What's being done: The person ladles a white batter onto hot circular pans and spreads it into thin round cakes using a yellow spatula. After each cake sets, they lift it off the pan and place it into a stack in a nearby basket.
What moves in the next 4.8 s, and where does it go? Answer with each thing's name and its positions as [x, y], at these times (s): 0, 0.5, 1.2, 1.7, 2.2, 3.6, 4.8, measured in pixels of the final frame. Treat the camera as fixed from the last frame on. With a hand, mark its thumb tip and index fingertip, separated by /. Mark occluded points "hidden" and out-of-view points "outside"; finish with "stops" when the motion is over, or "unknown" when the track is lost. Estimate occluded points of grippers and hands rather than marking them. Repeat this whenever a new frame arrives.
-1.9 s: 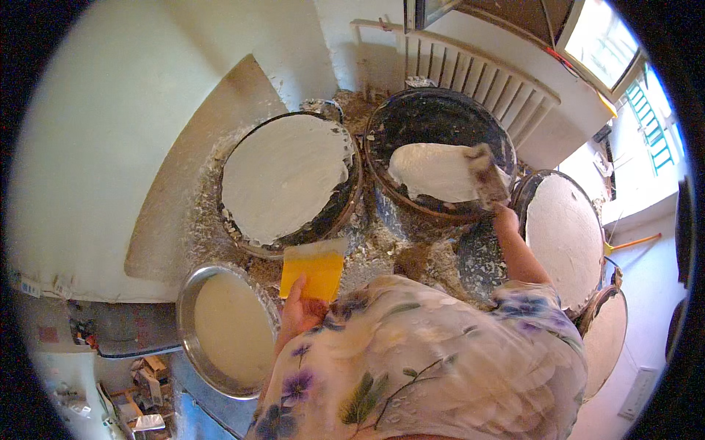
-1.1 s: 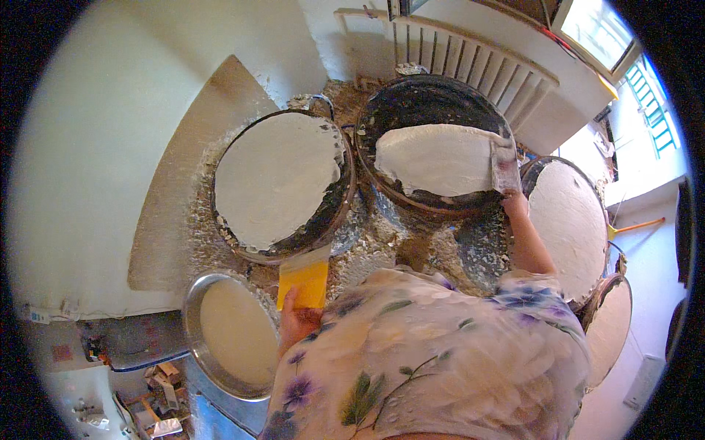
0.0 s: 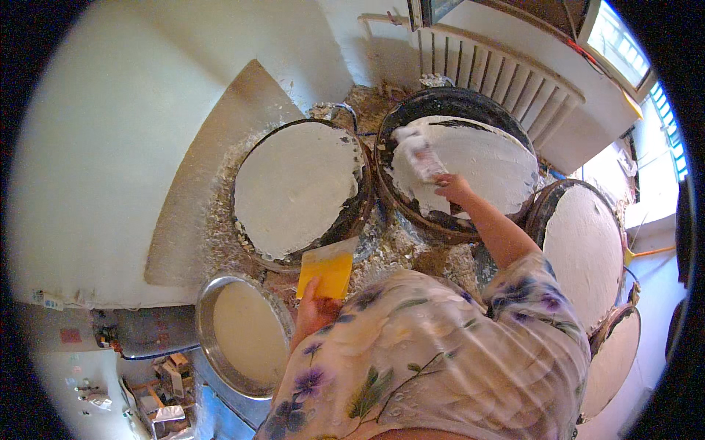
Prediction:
yellow plastic scraper: [326, 271] [323, 268] [331, 257] [333, 254] [330, 247] [328, 292] [321, 370]
metal batter spreader with wooden handle: [422, 157] [520, 157] [465, 121] [424, 125] [497, 119] [352, 124] [275, 373]
left hand: [315, 277]/[329, 276] [313, 275]/[327, 273] [321, 262]/[335, 262] [323, 261]/[337, 262] [323, 250]/[335, 250] [322, 297]/[332, 295] [315, 379]/[324, 370]
right hand: [439, 190]/[437, 183] [522, 188]/[521, 178] [478, 145]/[480, 147] [438, 155]/[435, 152] [500, 139]/[499, 142] [385, 138]/[385, 136] [366, 336]/[368, 333]

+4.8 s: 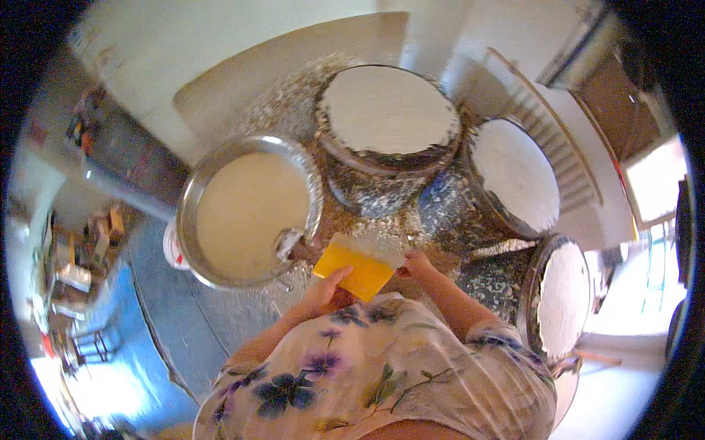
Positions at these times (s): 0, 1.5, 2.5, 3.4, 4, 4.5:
yellow plastic scraper: [357, 265] [528, 333] [570, 341] [555, 381] [504, 365] [503, 375]
thin round white cake: [564, 297] [564, 297] [564, 297] [573, 295] [538, 303] [524, 326]
left hand: [348, 270]/[355, 269] [491, 312]/[488, 318] [521, 291]/[513, 293] [577, 271]/[577, 268] [514, 285]/[515, 279] [535, 320]/[537, 307]
right hand: [396, 261]/[396, 260] [525, 340]/[525, 342] [568, 354]/[568, 352] [549, 384]/[553, 384] [504, 375]/[510, 372] [497, 387]/[503, 386]

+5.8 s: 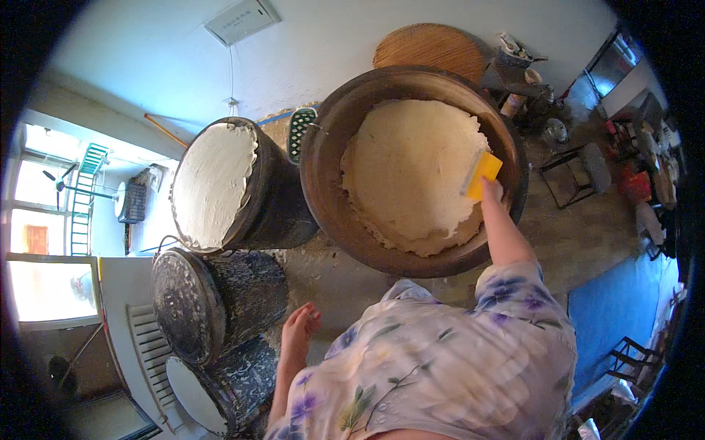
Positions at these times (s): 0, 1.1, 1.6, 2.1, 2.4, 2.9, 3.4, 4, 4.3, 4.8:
yellow plastic scraper: [481, 175] outside outside outside outside outside outside outside outside outside
left hand: [305, 311]/[310, 306] outside outside outside outside outside outside outside outside outside
right hand: [480, 176]/[484, 179] outside outside outside outside outside outside outside outside outside

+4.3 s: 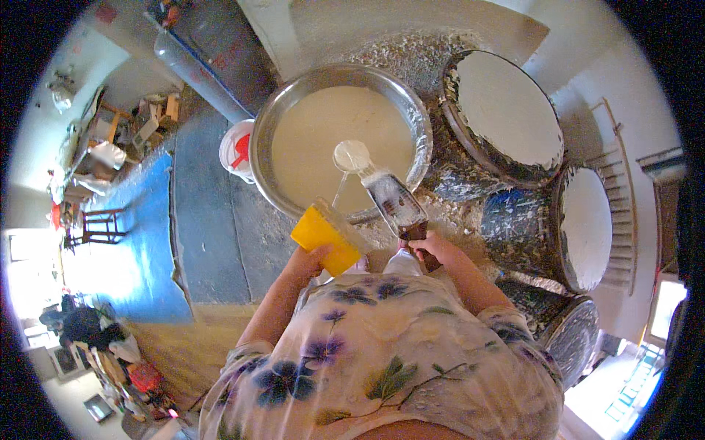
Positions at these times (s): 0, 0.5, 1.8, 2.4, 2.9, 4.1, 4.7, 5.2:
yellow plastic scraper: [328, 239] [287, 233] [546, 380] [538, 308] [367, 205] [324, 214] [518, 272] [535, 330]
metal batter spreader with wooden handle: [394, 203] [390, 186] [548, 403] [535, 392] [532, 397] [543, 372] [557, 350] [550, 396]
long-handled metal ladle: [347, 168] [359, 142] [593, 381] [609, 294] [400, 165] hidden hidden hidden
left hand: [330, 250]/[328, 245] [282, 242]/[289, 234] [539, 389]/[541, 379] [536, 312]/[531, 309] [370, 208]/[368, 205] [324, 212]/[326, 213] [519, 272]/[517, 271] [537, 331]/[533, 327]
right hand: [409, 244]/[411, 246] [389, 225]/[394, 227] [515, 404]/[517, 400] [500, 394]/[509, 392] [500, 400]/[508, 398] [517, 388]/[525, 379] [525, 368]/[535, 359] [528, 386]/[534, 386]

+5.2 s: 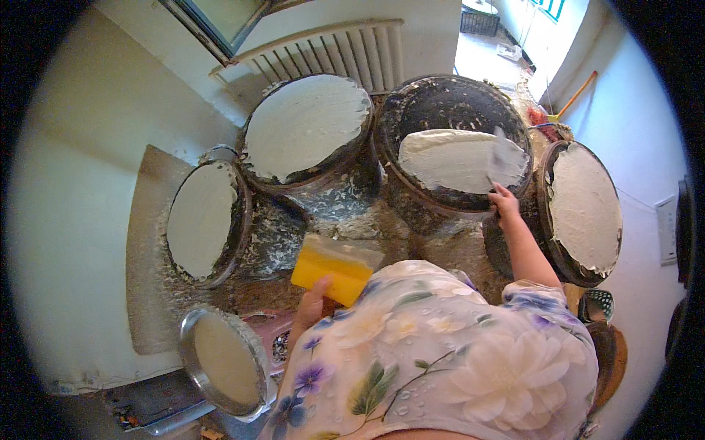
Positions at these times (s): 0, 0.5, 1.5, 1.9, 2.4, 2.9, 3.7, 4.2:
yellow plastic scraper: [335, 271] [339, 265] [340, 257] [349, 242] [348, 242] [354, 232] [358, 225] [362, 218]
metal batter spreader with wooden handle: [503, 162] [507, 152] [514, 140] [419, 130] [512, 130] [439, 104] [418, 110] [511, 113]
left hand: [327, 277]/[337, 268] [331, 271]/[339, 265] [334, 261]/[342, 258] [344, 245]/[353, 241] [342, 247]/[347, 244] [348, 237]/[354, 233] [352, 230]/[360, 228] [357, 220]/[362, 222]
right hand: [489, 193]/[493, 181] [520, 191]/[515, 183] [499, 173]/[502, 165] [452, 158]/[444, 154] [501, 158]/[503, 150] [467, 132]/[461, 131] [445, 135]/[438, 132] [514, 137]/[513, 139]

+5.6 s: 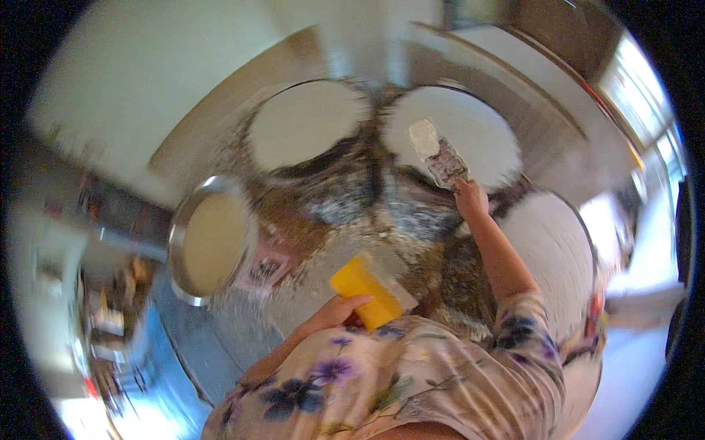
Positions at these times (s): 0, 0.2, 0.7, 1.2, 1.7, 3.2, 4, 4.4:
yellow plastic scraper: [371, 291] [318, 302] [250, 315] [262, 309] [316, 303] [514, 392] [508, 397] outside
metal batter spreader with wooden handle: [439, 155] [281, 185] [214, 276] [218, 271] hidden hidden hidden hidden
left hand: [368, 298]/[372, 303] [318, 306]/[325, 313] [247, 319]/[258, 315] [257, 316]/[266, 321] [316, 308]/[322, 309] [451, 404]/[453, 398] [466, 385]/[463, 381] [483, 396]/[479, 392]
right hand: [458, 191]/[458, 185] [336, 203]/[329, 184] [242, 263]/[243, 270] [354, 310]/[361, 306] [371, 328]/[381, 322] [510, 398]/[517, 394] [503, 406]/[510, 403] outside

